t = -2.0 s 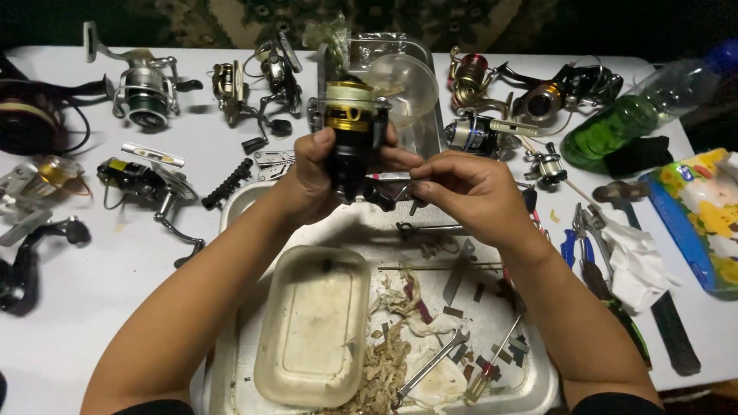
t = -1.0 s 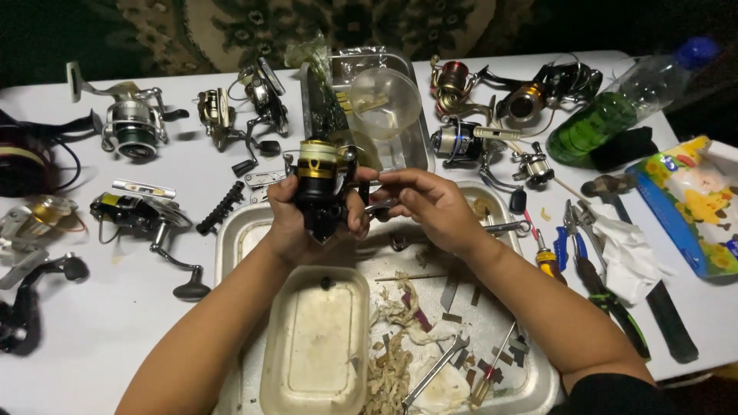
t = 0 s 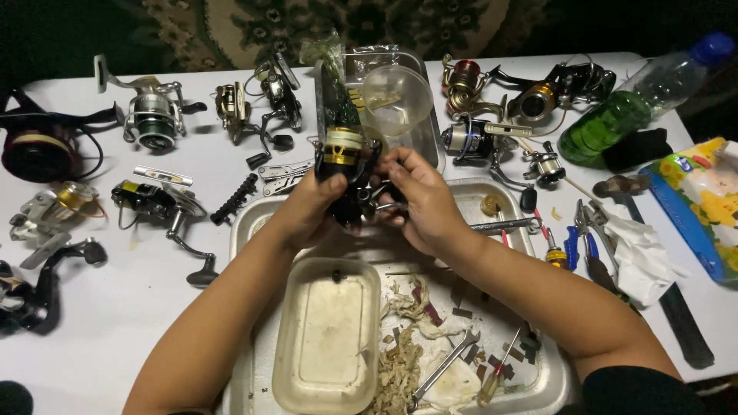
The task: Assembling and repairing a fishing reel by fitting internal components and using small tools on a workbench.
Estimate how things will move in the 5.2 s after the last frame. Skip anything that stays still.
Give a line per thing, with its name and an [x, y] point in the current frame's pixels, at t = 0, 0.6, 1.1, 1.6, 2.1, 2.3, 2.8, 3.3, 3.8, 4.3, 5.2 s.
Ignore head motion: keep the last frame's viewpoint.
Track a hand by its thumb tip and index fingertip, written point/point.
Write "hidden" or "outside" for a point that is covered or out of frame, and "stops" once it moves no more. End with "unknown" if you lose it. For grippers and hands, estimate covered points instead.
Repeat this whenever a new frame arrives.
black and gold spinning reel: [345, 171] [366, 147] [376, 135] [380, 130] [383, 127] [386, 128] [388, 128] [391, 130] [392, 126] [390, 124] [373, 116]
reel crank handle with black knob: [384, 198] hidden hidden [341, 158] [342, 169] [342, 167] [348, 171] [347, 169] [348, 166] [354, 164] [345, 162]
left hand: [341, 171]/[369, 152] [404, 211]/[416, 191] [373, 201]/[391, 173] [352, 166]/[356, 150] [353, 177]/[352, 158] [353, 176]/[351, 148] [355, 177]/[355, 160] [353, 177]/[354, 159] [352, 178]/[353, 161] [358, 178]/[359, 160] [345, 175]/[346, 155]
right hand: [391, 164]/[388, 157] [415, 149]/[415, 143] [419, 147]/[419, 140] [431, 144]/[429, 137] [437, 148]/[436, 140] [441, 146]/[440, 138] [443, 148]/[441, 141] [446, 146]/[445, 139] [447, 149]/[446, 141] [439, 172]/[439, 164] [420, 170]/[416, 166]

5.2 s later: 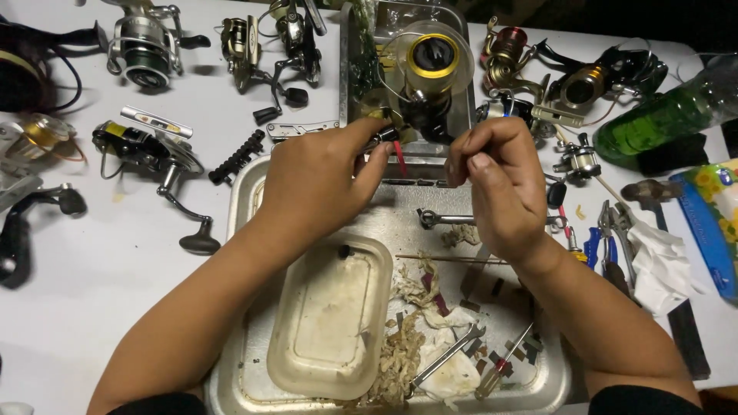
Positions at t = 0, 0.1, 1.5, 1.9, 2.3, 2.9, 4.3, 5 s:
black and gold spinning reel: [430, 85] [427, 85] [361, 102] [344, 111] [313, 91] [327, 114] [380, 157] [384, 162]
reel crank handle with black knob: [382, 136] [379, 134] [341, 207] [322, 194] [319, 186] [317, 201] [334, 228] hidden
small black screw cap: [345, 251] [345, 251] [345, 251] [345, 251] hidden hidden [420, 175] hidden
left hand: [382, 152]/[383, 128] [380, 152]/[382, 128] [392, 146]/[388, 109] [369, 119]/[357, 113] [341, 109]/[356, 84] [352, 133]/[378, 107] [394, 198]/[408, 174] [402, 205]/[413, 170]
right hand: [477, 160]/[472, 153] [471, 165]/[464, 156] [419, 199]/[398, 201] [430, 192]/[429, 189] [363, 266]/[354, 270] [360, 277]/[357, 266] [421, 178]/[418, 162] [420, 175]/[419, 168]

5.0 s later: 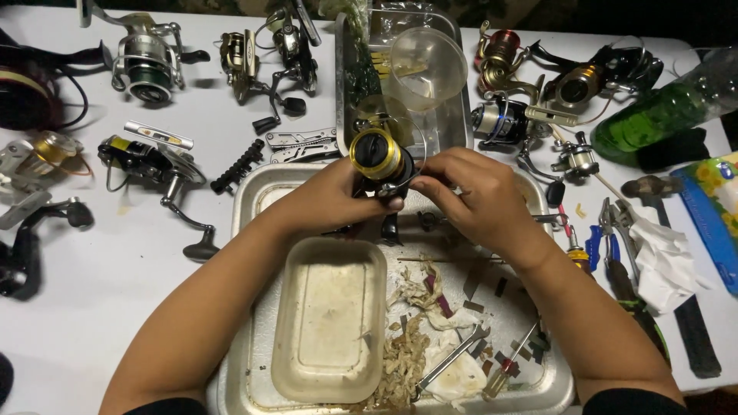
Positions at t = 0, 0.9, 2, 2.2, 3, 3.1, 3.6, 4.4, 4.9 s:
black and gold spinning reel: [382, 165] [386, 165] [382, 162] [384, 165] [382, 162] [383, 161] [384, 162] [379, 165] [386, 106]
reel crank handle with black knob: hidden hidden [339, 234] [339, 234] [337, 233] [338, 232] [337, 232] [335, 235] [344, 187]
small black screw cap: hidden [419, 181] [418, 182] [420, 184] [416, 186] [417, 185] [415, 186] [421, 150] [425, 128]
left hand: [400, 206]/[410, 172] [401, 207]/[410, 172] [396, 210]/[406, 182] [398, 212]/[408, 186] [397, 209]/[407, 185] [398, 206]/[408, 184] [395, 207]/[406, 185] [392, 207]/[404, 182] [399, 161]/[405, 121]
right hand: [417, 176]/[416, 169] [419, 189]/[429, 174] [418, 195]/[422, 169] [418, 194]/[423, 177] [415, 200]/[423, 172] [416, 196]/[420, 172] [415, 193]/[419, 173] [417, 184]/[428, 183] [442, 140]/[439, 133]

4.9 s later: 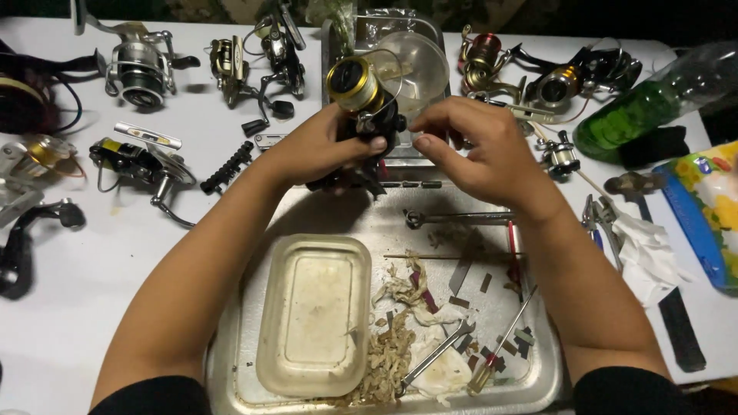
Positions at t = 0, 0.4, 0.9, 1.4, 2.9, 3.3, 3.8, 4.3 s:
black and gold spinning reel: [366, 104] [355, 122] [355, 126] [360, 133] [362, 134] [361, 130] stops
reel crank handle with black knob: [326, 182] [325, 197] [321, 200] [322, 206] [321, 206] [321, 203] stops
small black screw cap: [400, 122] [389, 135] hidden hidden hidden hidden hidden [388, 149]
left hand: [379, 156]/[385, 119] [368, 152]/[371, 127] [369, 168]/[377, 144] [369, 174]/[380, 150] [373, 176]/[385, 152] [372, 173]/[379, 150] stops
right hand: [416, 133]/[414, 127] [396, 136]/[388, 118] [384, 142]/[385, 138] [390, 156]/[403, 160] [389, 162]/[395, 150] [391, 160]/[388, 142] stops

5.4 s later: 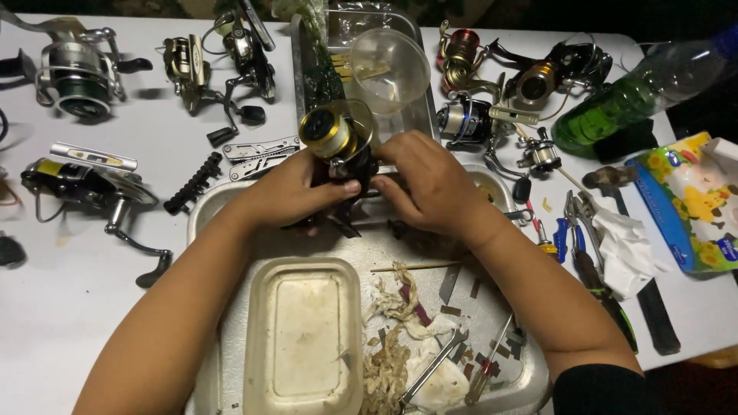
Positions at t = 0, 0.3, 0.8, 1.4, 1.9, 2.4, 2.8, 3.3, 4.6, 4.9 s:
black and gold spinning reel: [338, 144] [344, 156] [342, 143] [342, 143] [339, 146] [341, 148] [339, 143] [347, 156] [344, 151] [340, 150]
left hand: [355, 187]/[363, 162] [363, 200]/[375, 165] [355, 193]/[367, 163] [354, 192]/[365, 167] [349, 186]/[353, 196] [351, 188]/[364, 180] [353, 186]/[361, 172] [357, 202]/[370, 164] [356, 197]/[363, 172] [360, 189]/[345, 224]
right hand: [376, 177]/[378, 164] [381, 178]/[381, 173] [373, 179]/[377, 169] [373, 179]/[376, 169] [372, 179]/[372, 163] [371, 183]/[375, 164] [370, 176]/[374, 173] [374, 180]/[376, 183] [375, 179]/[381, 182] [370, 188]/[373, 170]

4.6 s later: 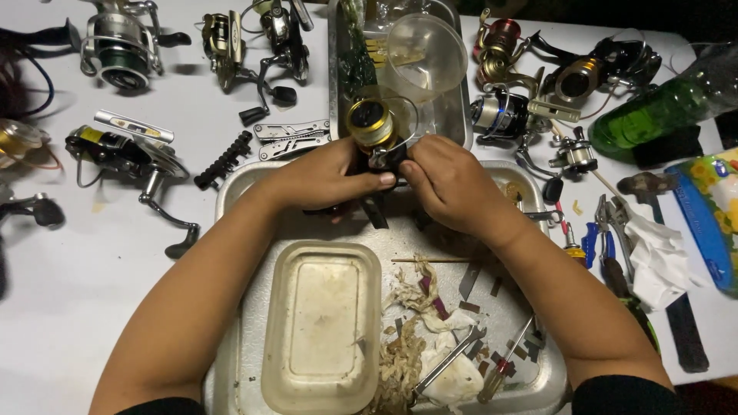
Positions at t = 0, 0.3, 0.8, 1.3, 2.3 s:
black and gold spinning reel: [376, 135] [374, 133] [375, 134] [380, 141] [398, 109]
reel crank handle with black knob: [322, 211] [318, 210] [322, 212] [328, 213] [343, 216]
left hand: [385, 182]/[392, 158] [391, 174]/[371, 209] [390, 174]/[376, 204] [393, 190]/[406, 154] [442, 172]/[406, 138]
right hand: [406, 165]/[410, 169] [401, 174]/[404, 156] [406, 172]/[407, 156] [410, 167]/[410, 163] [437, 194]/[411, 178]

